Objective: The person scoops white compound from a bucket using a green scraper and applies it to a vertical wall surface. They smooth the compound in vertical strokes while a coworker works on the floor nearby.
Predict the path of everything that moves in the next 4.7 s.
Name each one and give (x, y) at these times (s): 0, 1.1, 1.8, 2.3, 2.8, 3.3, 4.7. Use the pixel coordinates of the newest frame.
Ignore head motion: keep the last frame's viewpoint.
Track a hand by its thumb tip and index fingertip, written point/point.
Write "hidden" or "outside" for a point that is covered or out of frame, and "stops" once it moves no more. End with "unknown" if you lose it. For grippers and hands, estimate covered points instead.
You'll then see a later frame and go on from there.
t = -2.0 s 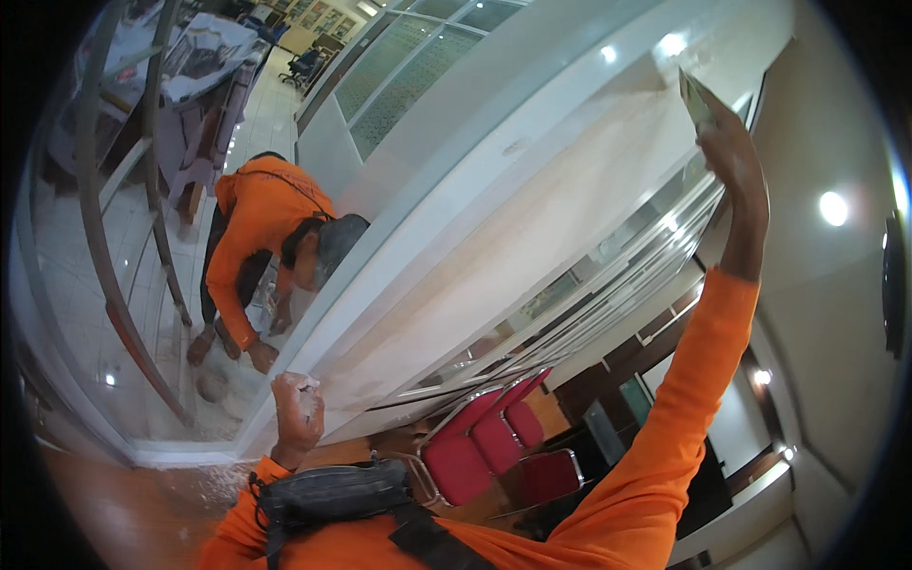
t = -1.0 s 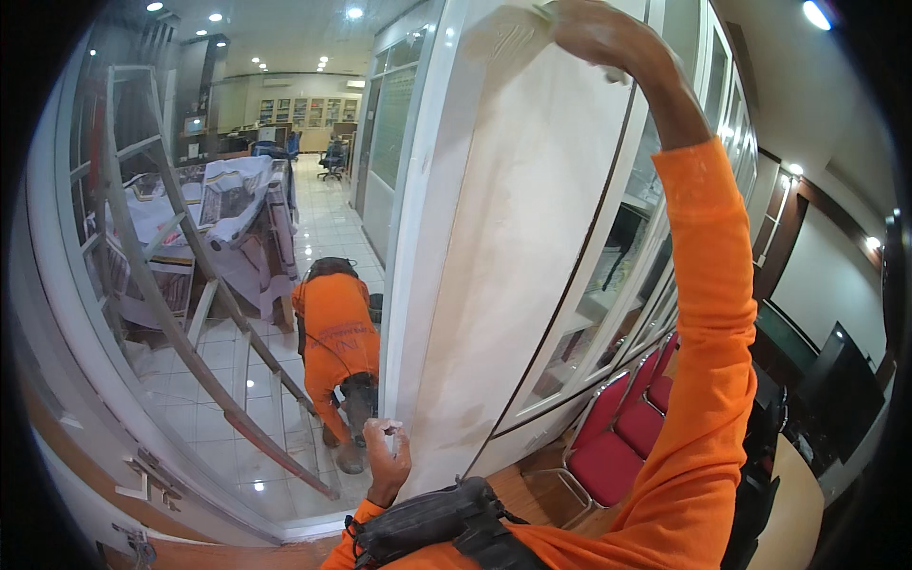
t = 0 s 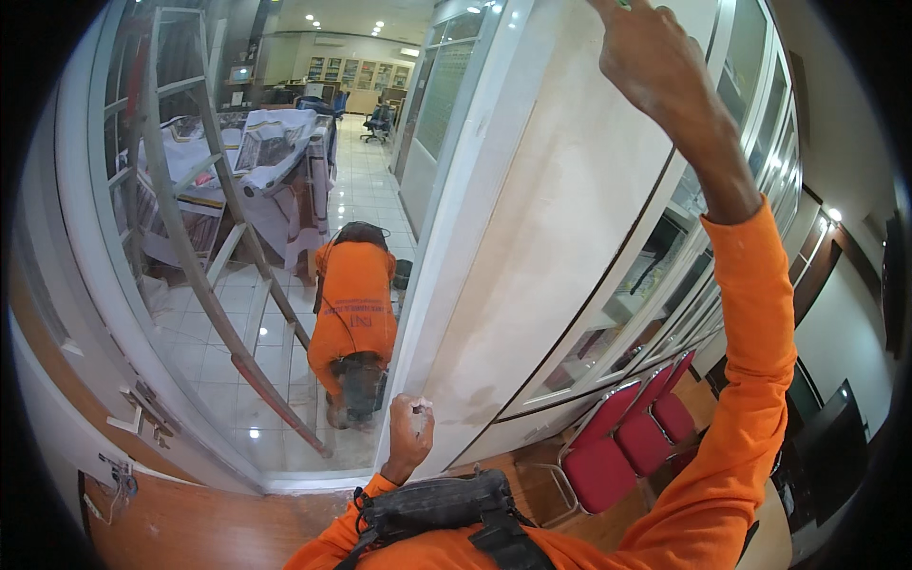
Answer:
green plastic scraper: (621, 3) (599, 55) (551, 59) (573, 27) outside outside outside
left hand: (428, 412)/(424, 406) (425, 409)/(423, 401) (435, 415)/(434, 405) (444, 418)/(443, 410) (432, 419)/(432, 410) (440, 417)/(440, 411) (435, 415)/(434, 406)
right hand: (618, 38)/(594, 5) (624, 80)/(588, 56) (586, 84)/(584, 70) outside (634, 54)/outside (664, 16)/outside outside

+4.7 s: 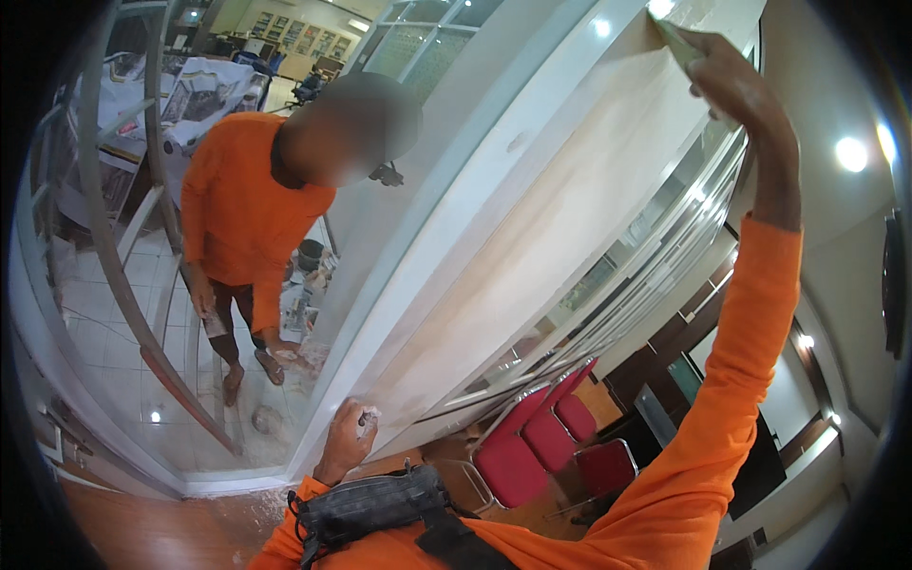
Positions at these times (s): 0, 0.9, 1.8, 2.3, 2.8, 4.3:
green plastic scraper: (678, 46) (637, 67) (723, 71) (591, 119) (618, 61) hidden
left hand: (374, 423)/(373, 414) (374, 429)/(374, 420) (345, 384)/(336, 368) (355, 374)/(334, 357) (366, 375)/(349, 359) (350, 382)/(327, 370)
right hand: (694, 73)/(672, 32) (645, 92)/(614, 53) (720, 116)/(738, 60) (608, 161)/(576, 117) (664, 124)/(634, 60) outside

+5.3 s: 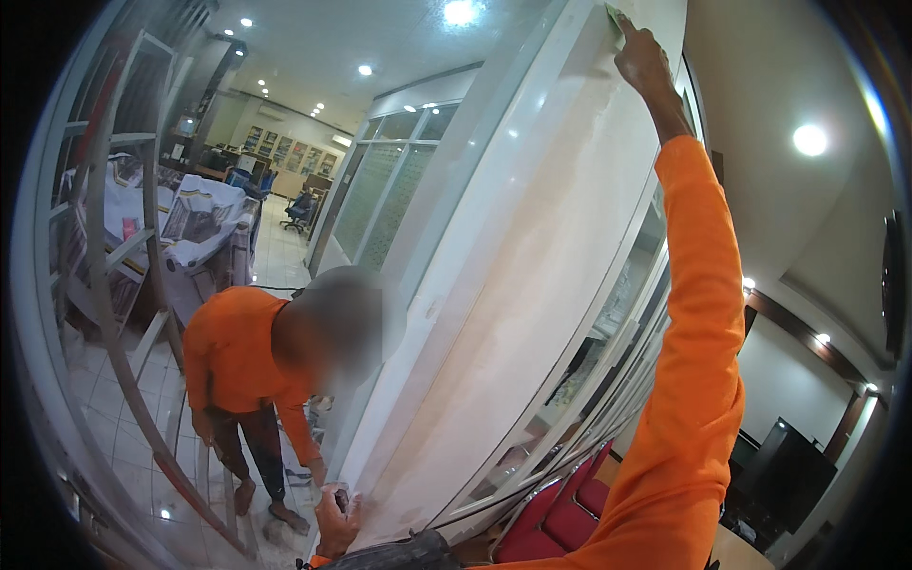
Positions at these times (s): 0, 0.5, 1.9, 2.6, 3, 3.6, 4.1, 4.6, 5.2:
green plastic scraper: (616, 24) outside (502, 271) (488, 528) outside outside outside outside outside
left hand: (357, 497)/(341, 490) (353, 494)/(338, 485) (344, 493)/(332, 481) outside outside outside outside outside outside
right hand: (629, 51)/(621, 16) (633, 11)/outside (543, 326)/(517, 269) (506, 540)/(482, 511) outside outside outside outside outside

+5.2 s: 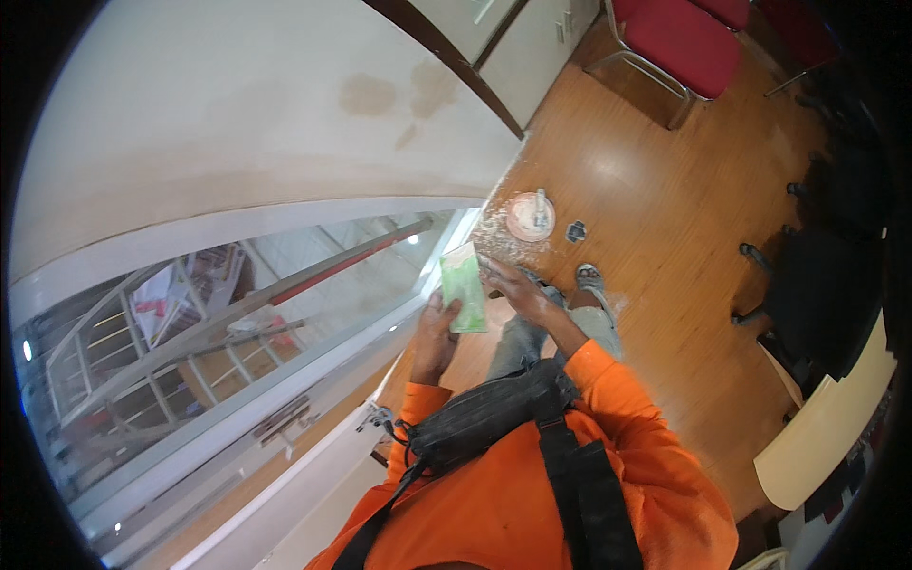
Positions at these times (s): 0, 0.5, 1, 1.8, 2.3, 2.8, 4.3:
green plastic scraper: (463, 289) (501, 230) (507, 234) (513, 238) (511, 236) (514, 231) (507, 219)
metal putty knife: (540, 209) (540, 209) (544, 220) (534, 227) (531, 226) (531, 230) (544, 194)
left hand: (458, 301)/(456, 281) (496, 232)/(499, 227) (502, 238)/(506, 234) (511, 243)/(515, 237) (509, 241)/(512, 236) (511, 237)/(515, 232) (500, 228)/(496, 210)
right hand: (482, 277)/(479, 255) (548, 198)/(539, 189) (554, 213)/(551, 203) (538, 224)/(542, 223) (535, 220)/(537, 218) (538, 236)/(542, 230) (555, 200)/(547, 187)

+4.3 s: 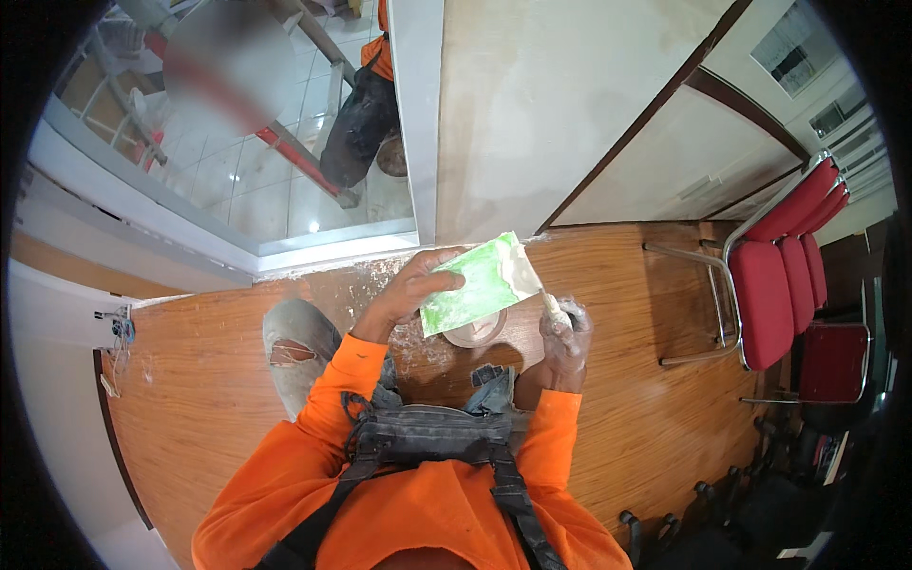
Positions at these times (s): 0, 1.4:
green plastic scraper: (480, 284) (608, 196)
metal putty knife: (553, 306) (477, 336)
left hand: (461, 283)/(476, 258) (549, 160)/(520, 159)
right hand: (557, 327)/(560, 303) (585, 231)/(636, 159)

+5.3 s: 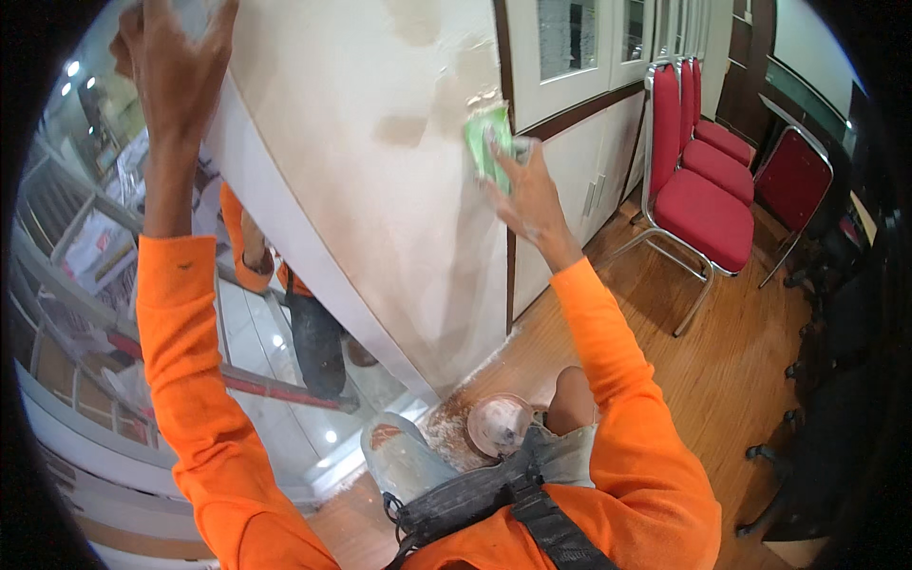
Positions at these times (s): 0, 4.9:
green plastic scraper: (489, 142) (562, 152)
left hand: outside (209, 26)/(188, 12)
right hand: (483, 181)/(490, 132) (589, 151)/(548, 131)

